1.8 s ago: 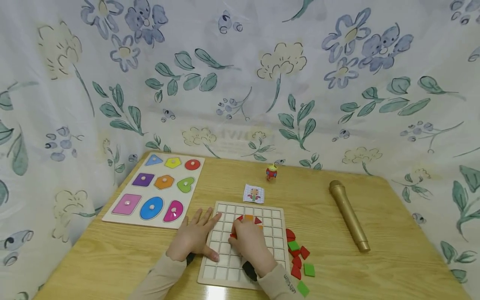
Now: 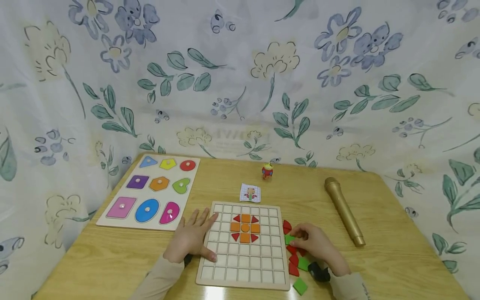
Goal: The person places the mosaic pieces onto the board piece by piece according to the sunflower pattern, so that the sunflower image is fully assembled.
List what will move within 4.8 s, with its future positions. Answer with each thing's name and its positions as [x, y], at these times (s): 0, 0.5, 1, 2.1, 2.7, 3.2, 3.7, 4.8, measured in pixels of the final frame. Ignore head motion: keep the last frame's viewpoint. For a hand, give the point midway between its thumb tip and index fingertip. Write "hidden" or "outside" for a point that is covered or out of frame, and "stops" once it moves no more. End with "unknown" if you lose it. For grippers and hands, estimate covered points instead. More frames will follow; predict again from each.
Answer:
green square tile: [289, 239] [289, 240] [289, 235] [245, 248] stops
right hand: [285, 240] [284, 242] [286, 236] [241, 247] [258, 239] [294, 243] [303, 254] [300, 259]

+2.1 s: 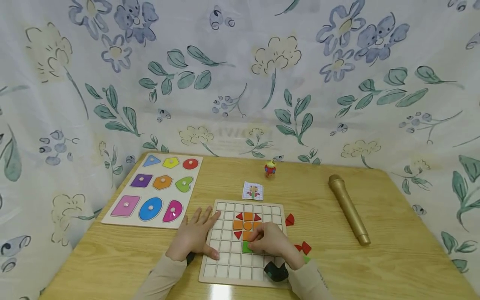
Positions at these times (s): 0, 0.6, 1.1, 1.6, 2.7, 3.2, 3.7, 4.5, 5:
green square tile: [306, 259] [306, 259] [306, 259] [306, 259] [308, 258] [283, 245] [250, 257] stops
right hand: [243, 246] [260, 238] [296, 241] [306, 253] [303, 257] [280, 243] [245, 255] [262, 250] [291, 263]

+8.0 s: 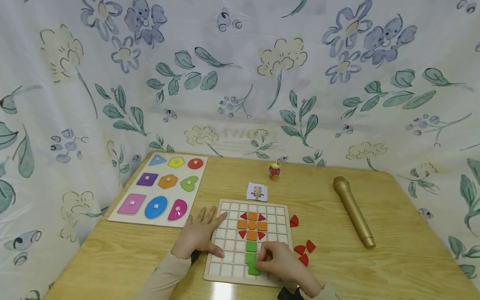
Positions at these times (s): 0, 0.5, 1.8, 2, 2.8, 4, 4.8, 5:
red quarter-circle tile: [294, 218] [294, 218] [294, 217] [295, 218] [290, 228] [272, 249] stops
right hand: [252, 265] [247, 268] [288, 219] [289, 220] [281, 227] [267, 247] [305, 243] [303, 246]

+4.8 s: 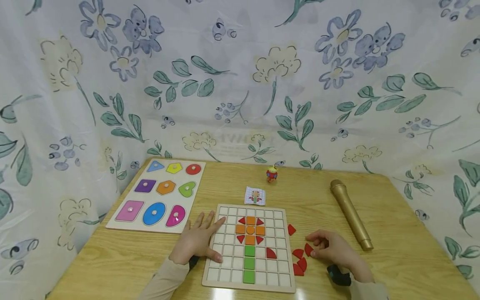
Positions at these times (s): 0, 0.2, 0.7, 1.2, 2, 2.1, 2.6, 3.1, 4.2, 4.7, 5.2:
red quarter-circle tile: [308, 249] [308, 249] [307, 248] [297, 229] [261, 250] [261, 250] [260, 254] stops
red quarter-circle tile: [292, 230] [292, 230] [292, 230] [292, 230] [292, 230] [292, 230] [292, 230] [292, 230] [295, 234] [288, 243] [271, 258]
right hand: [303, 247] [301, 249] [304, 249] [289, 237] [254, 247] [253, 249] [254, 245] [289, 227] [289, 236] [282, 240] [267, 255]

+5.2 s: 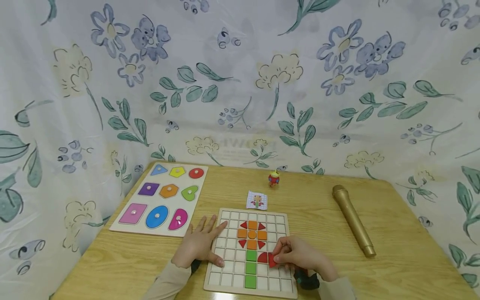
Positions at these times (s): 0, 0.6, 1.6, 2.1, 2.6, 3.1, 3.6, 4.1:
red quarter-circle tile: [273, 262] [261, 269] stops
red quarter-circle tile: [297, 257] [297, 257] [297, 257] [296, 257] [297, 245] [276, 233] [231, 249] [229, 256]
right hand: [269, 259] [258, 264] [294, 250] [290, 256] [291, 245] [270, 230] [227, 245] [223, 256]

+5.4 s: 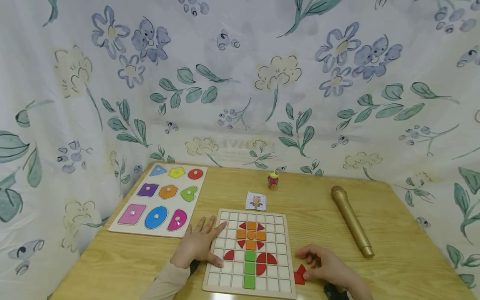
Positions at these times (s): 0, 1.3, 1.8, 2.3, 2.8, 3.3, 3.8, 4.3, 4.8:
red quarter-circle tile: [301, 270] [303, 254] [286, 240] [243, 245] [239, 255] stops
right hand: [295, 264] [295, 257] [278, 239] [238, 246] [232, 255] [238, 246] [284, 242] [295, 254] [293, 268]

